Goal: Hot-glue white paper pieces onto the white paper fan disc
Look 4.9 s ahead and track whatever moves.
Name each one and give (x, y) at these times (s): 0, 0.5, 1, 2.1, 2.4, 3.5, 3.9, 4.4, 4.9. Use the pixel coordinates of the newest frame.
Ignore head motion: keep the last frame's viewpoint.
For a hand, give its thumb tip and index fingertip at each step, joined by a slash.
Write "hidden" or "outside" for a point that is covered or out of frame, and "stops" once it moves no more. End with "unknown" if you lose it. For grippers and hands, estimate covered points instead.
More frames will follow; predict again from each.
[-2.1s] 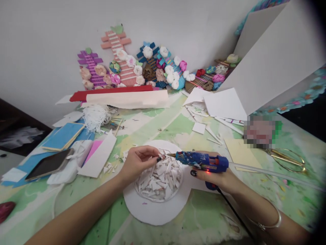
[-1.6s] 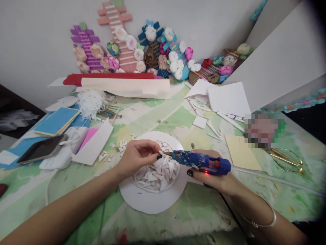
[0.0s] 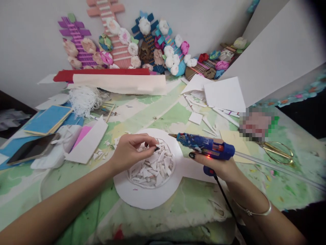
blue hot glue gun: (206, 146) (219, 133) (225, 130) (224, 131) (223, 131) (220, 133) (220, 133) (216, 133) (207, 137)
left hand: (156, 148)/(158, 147) (169, 150)/(167, 154) (169, 150)/(166, 154) (168, 168)/(172, 158) (167, 165)/(172, 158) (167, 165)/(171, 158) (167, 164)/(172, 158) (148, 142)/(158, 145) (152, 180)/(152, 151)
right hand: (192, 155)/(190, 152) (202, 140)/(206, 138) (208, 137)/(210, 135) (207, 137)/(209, 135) (206, 138)/(208, 136) (203, 140)/(207, 137) (203, 140)/(206, 138) (200, 140)/(203, 136) (192, 144)/(196, 141)

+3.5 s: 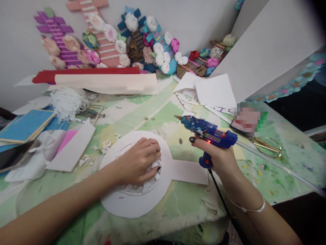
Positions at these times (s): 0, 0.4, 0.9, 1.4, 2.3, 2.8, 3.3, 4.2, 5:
blue hot glue gun: (209, 131) (208, 132) (205, 132) (196, 136) (181, 145) (182, 145) (177, 151) (177, 154) (173, 173)
white paper fan disc with handle: (136, 174) (136, 174) (136, 174) (135, 173) (136, 170) (136, 166) stops
left hand: (157, 167)/(162, 159) (158, 166)/(163, 160) (133, 146)/(145, 148) (142, 184)/(142, 154) (131, 177)/(136, 171) (133, 172)/(138, 167) (134, 173)/(139, 166) (132, 179)/(138, 170) (131, 175)/(137, 169)
right hand: (192, 140)/(196, 137) (191, 140)/(195, 137) (189, 141)/(192, 135) (181, 145)/(186, 141) (169, 156)/(170, 148) (171, 154)/(172, 146) (170, 161)/(175, 159) (169, 164)/(170, 157) (169, 185)/(173, 182)

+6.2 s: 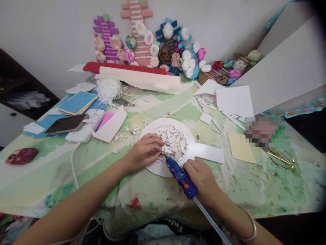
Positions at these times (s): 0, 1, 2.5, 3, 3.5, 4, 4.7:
blue hot glue gun: (181, 177) (186, 179) (215, 124) (205, 132) (203, 134) (202, 136) (193, 149)
small white paper piece: hidden hidden hidden (136, 132) (135, 131) (139, 132) (158, 141)
left hand: (160, 152)/(163, 153) (160, 154)/(165, 155) (128, 129)/(129, 128) (134, 133)/(137, 133) (132, 131)/(136, 129) (138, 132)/(139, 132) (157, 144)/(159, 142)
right hand: (184, 175)/(185, 177) (187, 181)/(189, 180) (199, 131)/(203, 130) (194, 137)/(195, 134) (193, 139)/(193, 136) (192, 142)/(192, 139) (186, 157)/(191, 157)

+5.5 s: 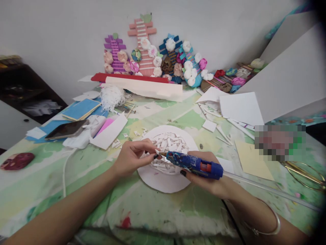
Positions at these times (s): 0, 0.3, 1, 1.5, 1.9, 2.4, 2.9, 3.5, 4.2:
blue hot glue gun: (195, 164) (194, 163) (215, 141) (214, 142) (216, 142) (216, 142) (215, 142) stops
small white paper piece: (157, 152) (156, 151) (169, 154) hidden hidden hidden hidden hidden hidden
left hand: (156, 155)/(161, 153) (156, 154)/(159, 153) (166, 156)/(172, 156) (169, 154)/(172, 158) (170, 153)/(173, 158) (173, 156)/(175, 158) (171, 156)/(171, 158) (164, 157)/(174, 154) (162, 169)/(173, 163)
right hand: (187, 174)/(193, 174) (187, 173)/(192, 173) (202, 148)/(203, 147) (202, 148)/(203, 148) (203, 148)/(205, 149) (204, 148)/(202, 144) stops

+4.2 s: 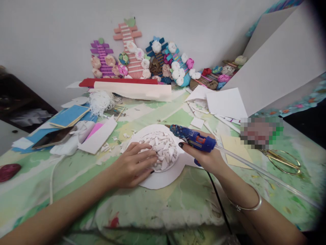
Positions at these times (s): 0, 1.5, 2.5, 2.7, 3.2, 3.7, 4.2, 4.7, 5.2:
blue hot glue gun: (193, 138) (191, 139) (190, 139) (190, 140) (189, 140) (189, 141) (188, 141) (185, 145) (181, 153)
small white paper piece: hidden hidden hidden hidden (103, 149) (104, 149) (123, 138) (132, 145) (134, 141)
left hand: (149, 168)/(159, 161) (145, 154)/(149, 152) (97, 123)/(98, 119) (102, 124)/(102, 122) (100, 149)/(102, 145) (101, 151)/(101, 149) (122, 138)/(118, 137) (131, 143)/(127, 143) (130, 143)/(128, 141)
right hand: (183, 145)/(182, 142) (182, 145)/(180, 139) (179, 147)/(181, 144) (179, 147)/(183, 146) (179, 148)/(180, 144) (178, 148)/(179, 145) (178, 149)/(177, 143) (175, 153)/(176, 149) (171, 161)/(175, 161)

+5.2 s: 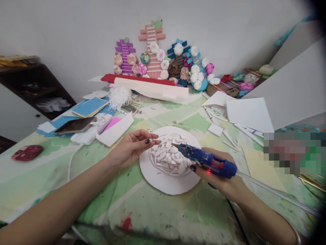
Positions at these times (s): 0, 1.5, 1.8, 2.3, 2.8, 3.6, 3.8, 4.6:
blue hot glue gun: (207, 161) (203, 170) (203, 170) (208, 172) (207, 174) (202, 178) (205, 170) (230, 150)
small white paper piece: (155, 140) (163, 155) (163, 155) (161, 153) (163, 154) (162, 156) (159, 152) (163, 140)
left hand: (151, 141)/(149, 139) (163, 155)/(161, 156) (162, 155)/(161, 158) (159, 154)/(157, 157) (161, 155)/(159, 159) (161, 155)/(158, 159) (158, 151)/(155, 154) (161, 142)/(162, 142)
right hand: (195, 167)/(199, 167) (193, 177)/(199, 178) (193, 178)/(200, 179) (196, 178)/(203, 179) (198, 181)/(203, 180) (199, 185)/(198, 181) (200, 174)/(202, 173) (215, 152)/(220, 155)

